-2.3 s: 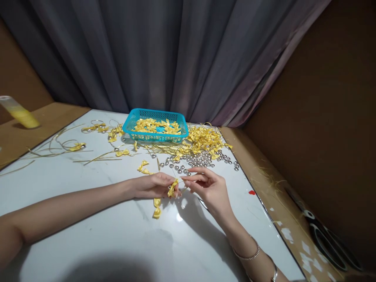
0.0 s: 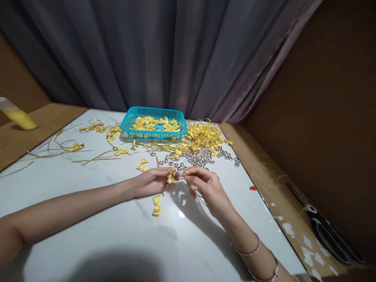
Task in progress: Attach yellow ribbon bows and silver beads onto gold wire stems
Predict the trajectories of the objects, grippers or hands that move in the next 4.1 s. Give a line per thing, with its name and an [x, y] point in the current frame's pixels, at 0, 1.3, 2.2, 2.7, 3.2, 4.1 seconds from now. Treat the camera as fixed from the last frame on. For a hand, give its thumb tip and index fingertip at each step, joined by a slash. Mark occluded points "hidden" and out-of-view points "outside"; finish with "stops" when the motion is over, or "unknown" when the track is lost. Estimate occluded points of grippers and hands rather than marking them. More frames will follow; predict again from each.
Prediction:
yellow ribbon bow with gold wire and silver bead: [172, 177] [172, 179] [183, 179] [181, 179] [181, 181] [229, 138]
left hand: [174, 172]/[176, 173] [175, 175]/[175, 180] [179, 176]/[182, 180] [178, 180]/[178, 181] [178, 176]/[176, 185] [130, 202]/[138, 200]
right hand: [185, 177]/[184, 177] [183, 180]/[178, 174] [180, 182]/[182, 173] [180, 183]/[181, 173] [179, 184]/[181, 175] [226, 138]/[223, 135]

